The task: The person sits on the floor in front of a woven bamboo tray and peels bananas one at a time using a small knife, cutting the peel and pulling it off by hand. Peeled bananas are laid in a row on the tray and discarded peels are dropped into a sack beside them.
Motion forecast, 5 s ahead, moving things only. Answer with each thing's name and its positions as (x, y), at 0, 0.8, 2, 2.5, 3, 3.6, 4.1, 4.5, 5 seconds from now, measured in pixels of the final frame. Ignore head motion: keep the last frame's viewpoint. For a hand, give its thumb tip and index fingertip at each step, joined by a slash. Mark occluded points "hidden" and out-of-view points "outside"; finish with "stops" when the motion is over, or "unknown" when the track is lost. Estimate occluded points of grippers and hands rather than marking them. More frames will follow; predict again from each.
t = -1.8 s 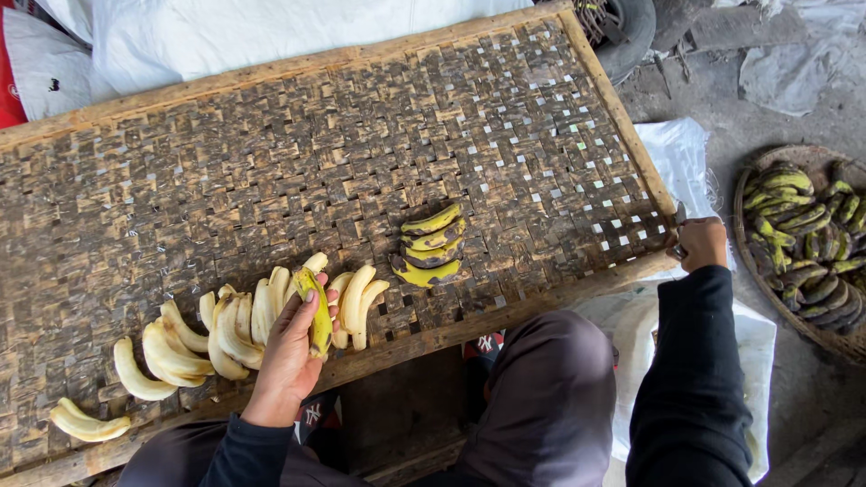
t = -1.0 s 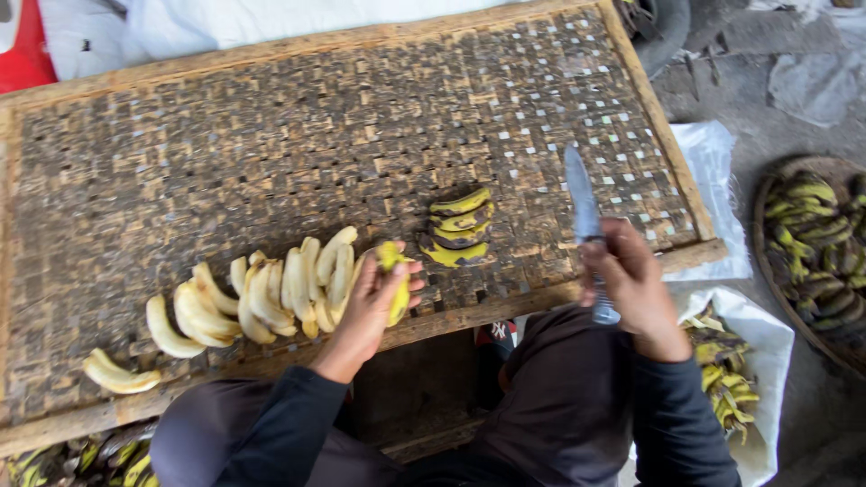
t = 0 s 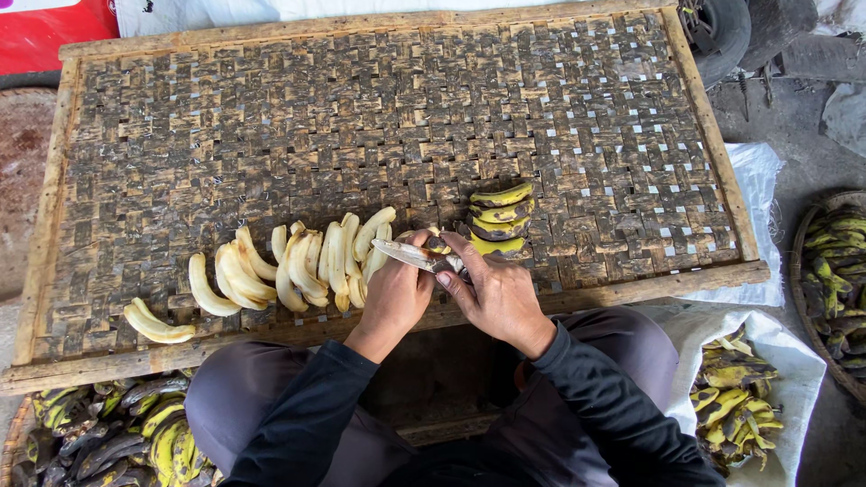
small knife: (413, 256) (472, 232) (828, 367) (408, 277) (447, 234) (540, 217) (659, 259) (755, 293) (394, 302)
small banana: (437, 246) (430, 255) (425, 273) (414, 267) (406, 267) (420, 285) (402, 264) (418, 273) (384, 270)
left hand: (430, 272)/(424, 231) (448, 263)/(448, 234) (399, 248)/(423, 236) (393, 248)/(419, 237) (404, 248)/(416, 241) (413, 250)/(423, 243) (392, 233)/(406, 224) (396, 229)/(416, 231) (351, 237)/(366, 230)
right hand: (442, 276)/(452, 230) (484, 236)/(471, 234) (792, 384)/(812, 380) (405, 303)/(425, 264) (422, 259)/(421, 255) (503, 245)/(499, 250) (751, 380)/(778, 408) (747, 317)/(738, 294) (423, 327)/(421, 282)

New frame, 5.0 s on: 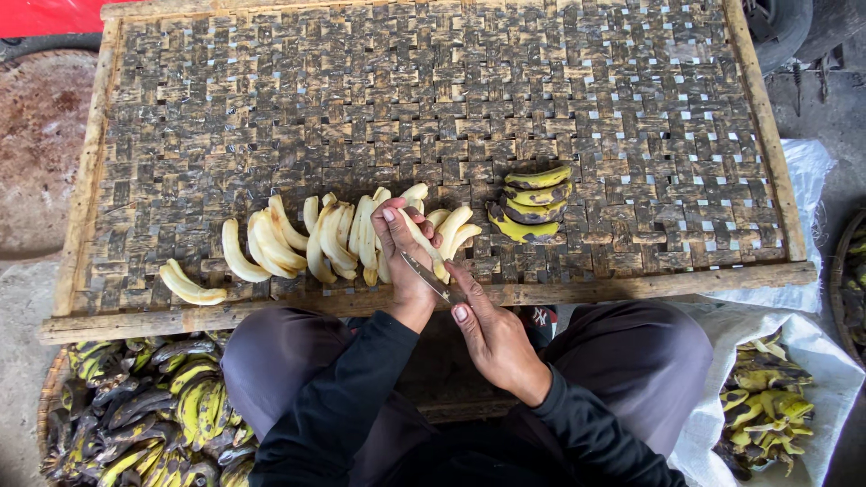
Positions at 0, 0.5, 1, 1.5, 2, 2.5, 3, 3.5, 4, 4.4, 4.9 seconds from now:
small knife: (429, 279) (432, 279) (418, 266) (414, 251) (449, 218) (706, 123) (686, 132) (619, 154) (480, 238) (466, 230) (479, 209)
small banana: (424, 245) (425, 250) (438, 264) (438, 277) (416, 274) (204, 239) (201, 254) stops
small banana: (539, 179) (539, 179) (539, 179) (539, 179) (539, 179) (539, 179) (554, 179) (524, 198) (484, 229) stops
left hand: (388, 211)/(403, 205) (389, 217)/(406, 215) (412, 222)/(430, 226) (419, 233)/(436, 240) (395, 225)/(417, 233) (236, 196)/(211, 188) (576, 195)/(547, 171) (533, 176)/(526, 165) (485, 246)/(482, 211) (475, 246)/(470, 208) (474, 231)/(477, 200)
right hand: (458, 306)/(457, 261) (458, 307)/(453, 268) (454, 297)/(455, 255) (452, 279)/(449, 244) (487, 249)/(451, 211) (699, 154)/(730, 117) (682, 163)/(710, 131) (635, 185)/(623, 156) (507, 262)/(506, 213) (486, 251)/(499, 210) (497, 233)/(484, 212)

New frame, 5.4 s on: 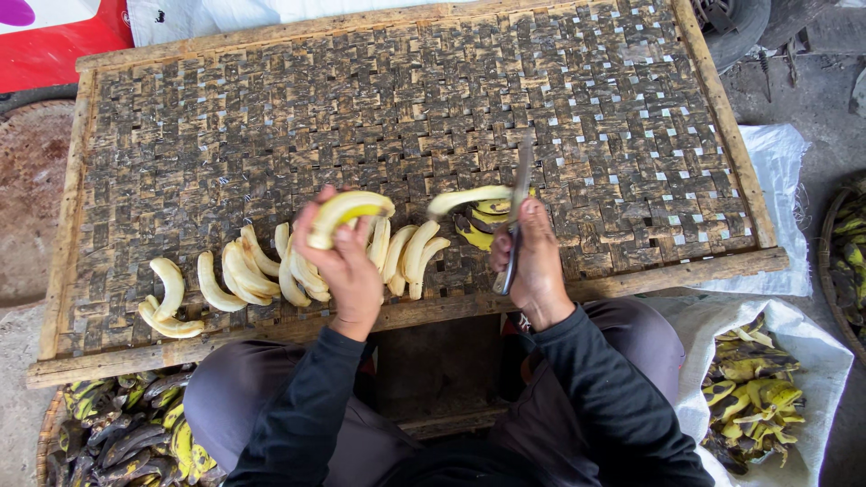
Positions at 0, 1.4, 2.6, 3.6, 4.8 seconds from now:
small knife: (518, 206) (491, 210) (846, 335) (376, 285) (388, 248)
small banana: (346, 208) (446, 264) (396, 254) (380, 251) (416, 278)
banana peel: (470, 198) (464, 219) hidden hidden hidden
left hand: (347, 224)/(316, 202) (444, 252)/(432, 217) (362, 221)/(380, 211) (340, 223)/(362, 215) (399, 234)/(418, 236)
right hand: (530, 201)/(513, 206) (461, 240)/(465, 219) (841, 357)/(848, 350) (406, 313)/(399, 273) (425, 276)/(425, 242)

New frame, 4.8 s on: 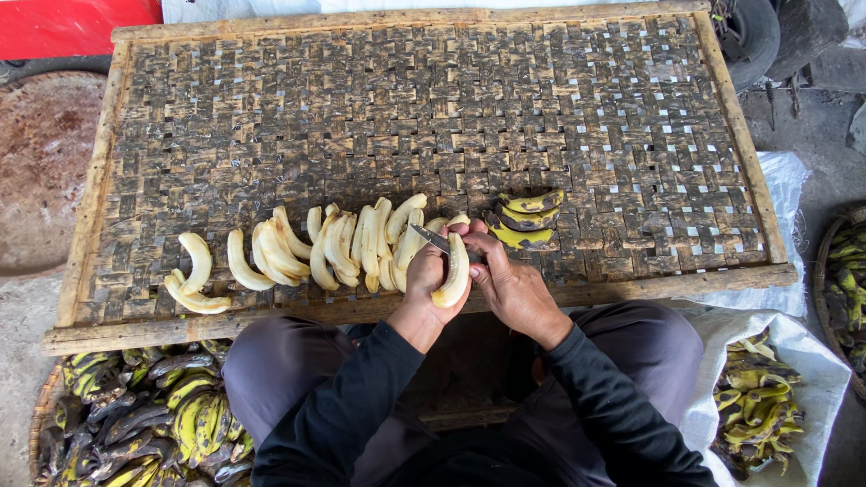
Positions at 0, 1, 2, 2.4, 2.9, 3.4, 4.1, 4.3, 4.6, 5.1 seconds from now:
small knife: (436, 239) (665, 131) (628, 158) (491, 229) (466, 232) (555, 207) (676, 212) (833, 300) (805, 401) (693, 358)
small banana: (456, 271) (217, 238) (228, 262) stops
small banana: (532, 203) (532, 203) (509, 208) (465, 246) (478, 237) (446, 223) (428, 221) (427, 221) (435, 227) (438, 229)
left hand: (440, 228)/(461, 231) (226, 210)/(209, 205) (508, 186)/(519, 193) (484, 253)/(478, 229) (478, 262)/(472, 232) (465, 229)/(462, 197) (415, 208)/(426, 208) (419, 208)/(422, 210) (424, 214)/(433, 212) (411, 219)/(438, 207)
right hand: (470, 269)/(472, 236) (663, 171)/(684, 130) (639, 196)/(631, 165) (515, 255)/(522, 203) (493, 259)/(504, 224) (565, 200)/(550, 213) (710, 225)/(689, 212) (821, 319)/(800, 321) (812, 404)/(809, 407) (738, 278)/(726, 244)

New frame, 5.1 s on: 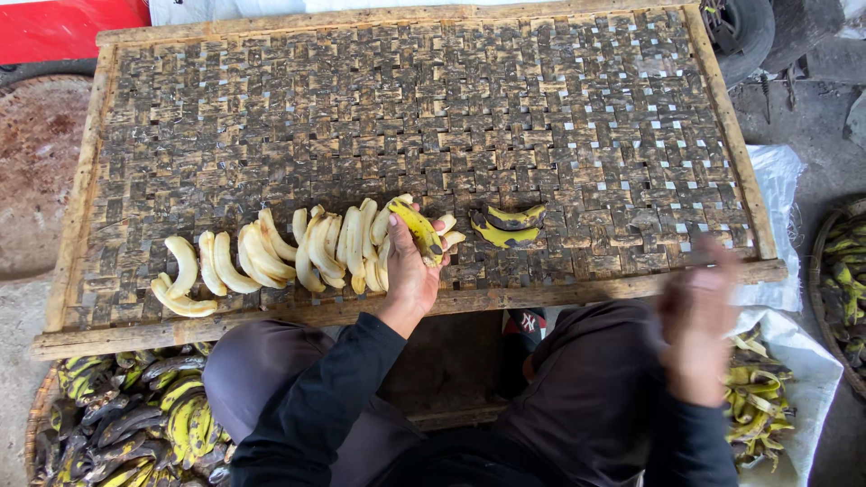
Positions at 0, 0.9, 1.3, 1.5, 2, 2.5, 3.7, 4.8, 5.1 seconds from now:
small knife: (674, 356) (384, 250) (407, 233) (436, 205) (666, 172) hidden (440, 209) (425, 239) (426, 247)
small banana: (419, 229) (383, 208) (408, 217) (428, 237) (436, 252) (440, 242) (432, 232) (420, 242) (416, 240)
left hand: (391, 219)/(419, 207) (349, 202)/(375, 182) (393, 204)/(416, 191) (417, 217)/(435, 203) (436, 235)/(449, 222) (426, 221)/(449, 212) (415, 225)/(427, 223) (401, 221)/(415, 222) (413, 230)/(416, 225)
right hand: (711, 275)/(701, 242) (418, 268)/(407, 225) (440, 252)/(430, 225) (467, 227)/(458, 201) (683, 209)/(672, 183) (804, 407)/(807, 411) (428, 250)/(454, 216) (420, 264)/(431, 233) (421, 263)/(431, 232)

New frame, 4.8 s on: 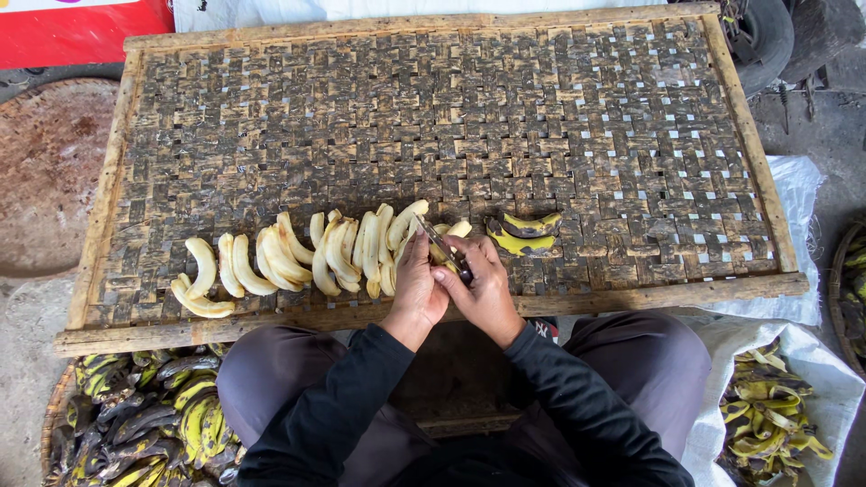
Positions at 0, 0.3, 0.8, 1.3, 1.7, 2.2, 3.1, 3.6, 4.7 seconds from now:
small knife: (444, 246) (445, 254) (498, 220) (817, 245) hidden hidden (427, 274) (420, 254) (417, 231)
small banana: (437, 249) (433, 247) (453, 252) (435, 247) (434, 237) (425, 238) (426, 244) (443, 258) (441, 266)
banana peel: hidden hidden (466, 232) (719, 228) hidden hidden hidden hidden hidden
left hand: (419, 227)/(433, 229) (431, 237)/(433, 232) (456, 238)/(452, 218) (416, 215)/(434, 194) (408, 205)/(424, 193) (392, 211)/(406, 197) (393, 216)/(409, 204) (419, 220)/(433, 219) (424, 227)/(440, 225)
right hand: (439, 271)/(450, 240) (440, 270)/(451, 239) (473, 244)/(472, 240) (760, 239)/(755, 244) (812, 399)/(824, 409) (585, 294)/(577, 256) (451, 299)/(453, 258) (455, 280)/(457, 247) (455, 256)/(445, 229)

